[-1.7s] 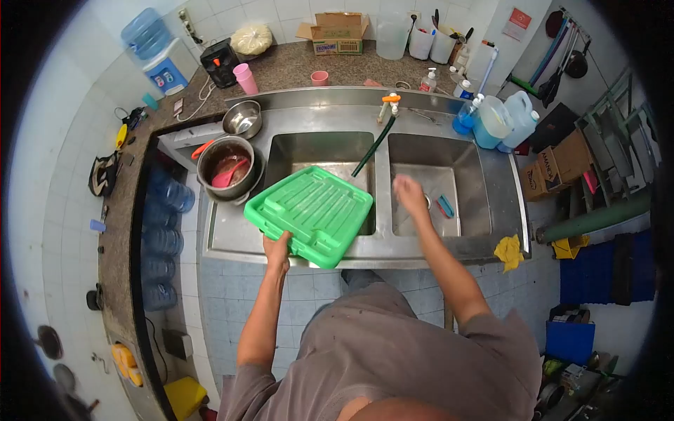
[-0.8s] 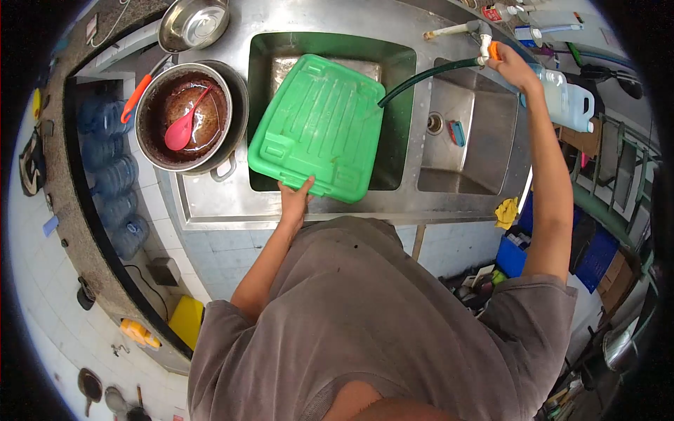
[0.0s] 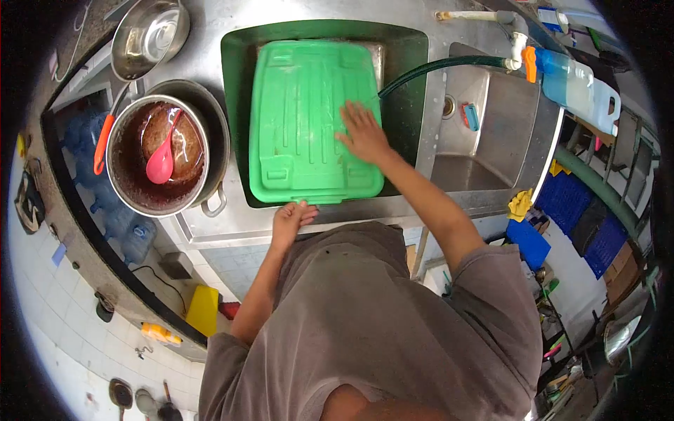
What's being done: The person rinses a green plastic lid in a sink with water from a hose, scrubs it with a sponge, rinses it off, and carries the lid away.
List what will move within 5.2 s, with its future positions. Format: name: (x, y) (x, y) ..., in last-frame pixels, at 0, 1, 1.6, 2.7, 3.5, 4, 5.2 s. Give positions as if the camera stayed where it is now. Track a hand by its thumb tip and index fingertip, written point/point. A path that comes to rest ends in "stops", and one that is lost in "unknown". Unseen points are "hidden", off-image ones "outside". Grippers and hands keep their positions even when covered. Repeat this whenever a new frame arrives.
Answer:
green plastic lid: (315, 119) (330, 119) (326, 118) (331, 121) (332, 121) (333, 123) (339, 127)
dark green hose: (437, 64) (437, 64) (437, 64) (437, 64) (437, 64) (437, 64) (440, 82)
left hand: (304, 201)/(311, 207) (325, 204)/(330, 209) (325, 203)/(329, 211) (328, 203)/(332, 205) (329, 202)/(332, 204) (329, 200)/(333, 201) (377, 173)/(378, 151)
right hand: (339, 132)/(347, 106) (335, 84)/(351, 65) (324, 80)/(333, 60) (328, 129)/(335, 101) (320, 137)/(333, 102) (330, 114)/(346, 87) (397, 138)/(393, 124)

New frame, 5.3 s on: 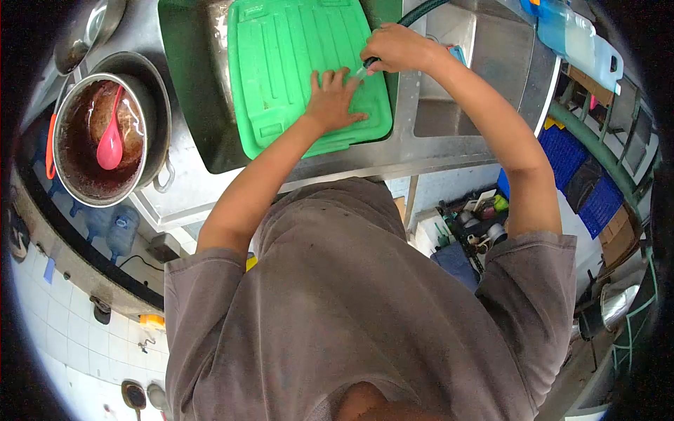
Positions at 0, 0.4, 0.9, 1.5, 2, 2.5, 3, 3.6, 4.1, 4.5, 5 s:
dark green hose: (419, 12) (417, 19) (418, 22) (417, 26) (417, 29) (415, 28) (415, 30) (416, 31) (416, 32) (420, 32) (412, 31)
left hand: (363, 117)/(358, 79) (370, 99)/(356, 67) (371, 103)/(361, 65) (369, 119)/(368, 96) (372, 139)/(370, 123) (386, 133)/(386, 106) (382, 133)/(386, 106) (379, 132)/(382, 108) (367, 141)/(368, 131) (363, 124)/(358, 123) (337, 141)/(333, 125)
right hand: (374, 75)/(369, 60) (382, 80)/(378, 66) (387, 85)/(381, 73) (388, 86)/(385, 75) (393, 88)/(387, 78) (391, 85)/(385, 77) (391, 85)/(386, 77) (393, 86)/(387, 78) (385, 96)/(379, 87) (389, 98)/(383, 91) (377, 98)/(369, 91)

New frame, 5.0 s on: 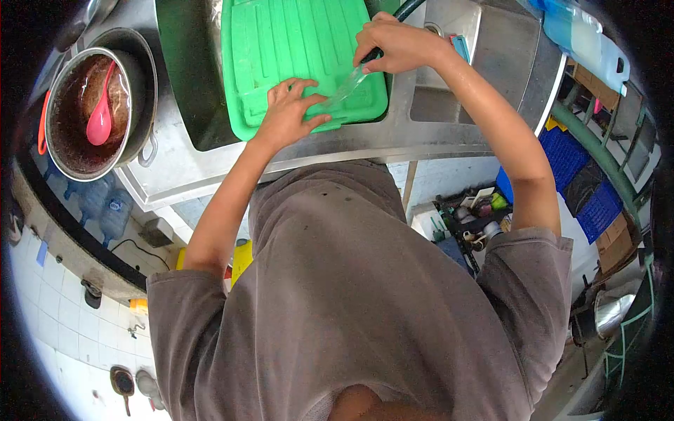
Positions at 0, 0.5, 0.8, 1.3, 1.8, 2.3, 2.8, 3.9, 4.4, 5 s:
dark green hose: (408, 8) (407, 7) (408, 10) (402, 13) (403, 16) (401, 18) (401, 18) (390, 11) (357, 46) (356, 47)
left hand: (326, 120)/(323, 103) (341, 121)/(336, 106) (332, 122)/(341, 108) (333, 121)/(339, 110) (311, 130)/(346, 109) (351, 110)/(343, 105) (360, 105)/(348, 104) (284, 133)/(288, 117) (318, 124)/(289, 116) (298, 131)/(300, 114)
right hand: (368, 74)/(361, 67) (368, 70)/(360, 63) (370, 71)/(363, 64) (364, 65)/(362, 58) (368, 67)/(365, 59) (366, 69)/(364, 61) (368, 69)/(364, 61) (347, 64)/(345, 57) stops

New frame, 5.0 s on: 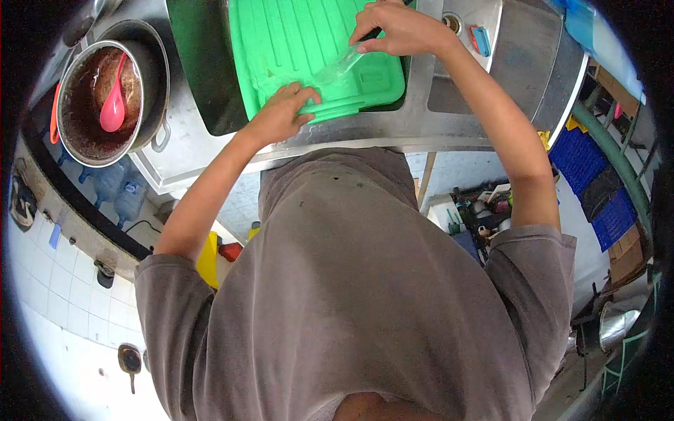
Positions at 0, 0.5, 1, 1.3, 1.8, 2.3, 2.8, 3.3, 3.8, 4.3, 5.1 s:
dark green hose: (370, 35) (369, 32) (370, 33) outside outside outside outside outside stops
left hand: (311, 118)/(314, 101) (334, 115)/(319, 93) (346, 111)/(316, 91) (333, 100)/(312, 86) (270, 56)/(255, 49) (307, 71)/(300, 45) (326, 52)/(326, 26) (345, 29)/(345, 27) (356, 17)/(357, 17) (363, 41)/(350, 35) (271, 114)/(234, 99)
right hand: (364, 52)/(361, 44) (361, 52)/(358, 44) (362, 52)/(359, 45) (355, 49)/(349, 40) (346, 45)/(342, 35) (344, 40)/(340, 31) (348, 38)/(345, 30) (338, 73)/(336, 53) (598, 68)/(598, 60) unknown

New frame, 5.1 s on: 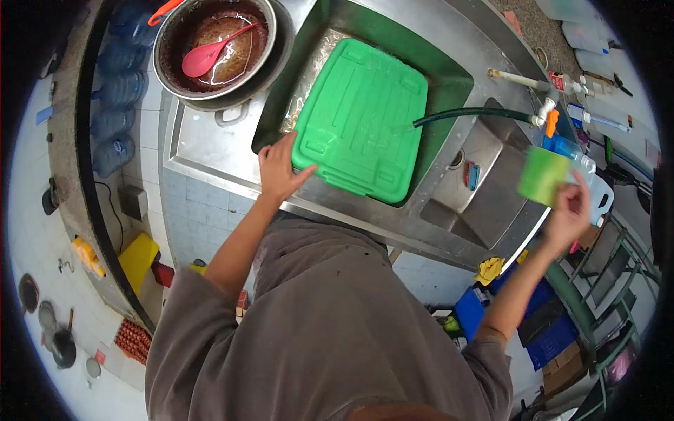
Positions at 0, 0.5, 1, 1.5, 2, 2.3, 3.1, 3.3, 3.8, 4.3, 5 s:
yellow-green sponge: (543, 175) (343, 123) (331, 131) (314, 132) (310, 122) (338, 57) (338, 57) (319, 99) (388, 60) (370, 76) (366, 76)
left hand: (313, 163)/(295, 134) (302, 153)/(297, 129) stops
right hand: (562, 184)/(571, 169) (327, 130)/(336, 108) (315, 136)/(315, 111) (306, 132)/(295, 114) (298, 131)/(296, 115) (324, 66)/(325, 67) (327, 60)/(329, 61) (311, 103)/(308, 102) (385, 66)/(385, 57) (373, 80)/(372, 74) (368, 79)/(367, 78)

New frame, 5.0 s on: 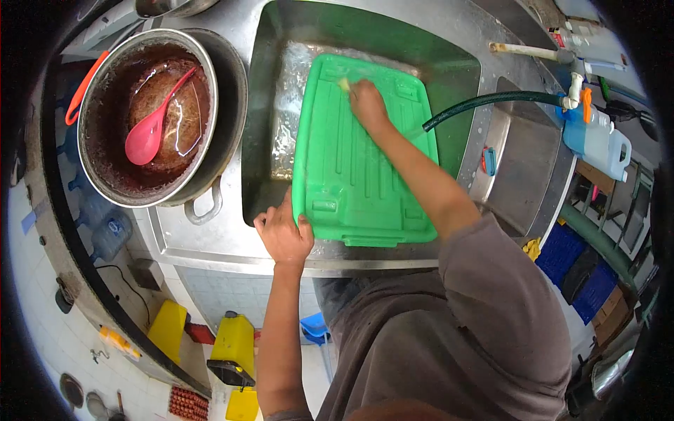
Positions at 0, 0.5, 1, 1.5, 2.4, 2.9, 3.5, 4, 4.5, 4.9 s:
yellow-green sponge: (349, 86) (338, 84) (366, 98) (356, 113) (373, 82) (370, 76) (321, 185) (318, 208) (311, 204) (332, 228)
right hand: (353, 91)/(351, 89) (343, 99)/(334, 83) (365, 112)/(363, 96) (368, 125)/(362, 106) (374, 95)/(376, 82) (372, 86)/(373, 74) (327, 200)/(320, 191) (330, 217)/(324, 217) (316, 213)/(313, 210) (345, 233)/(337, 231)

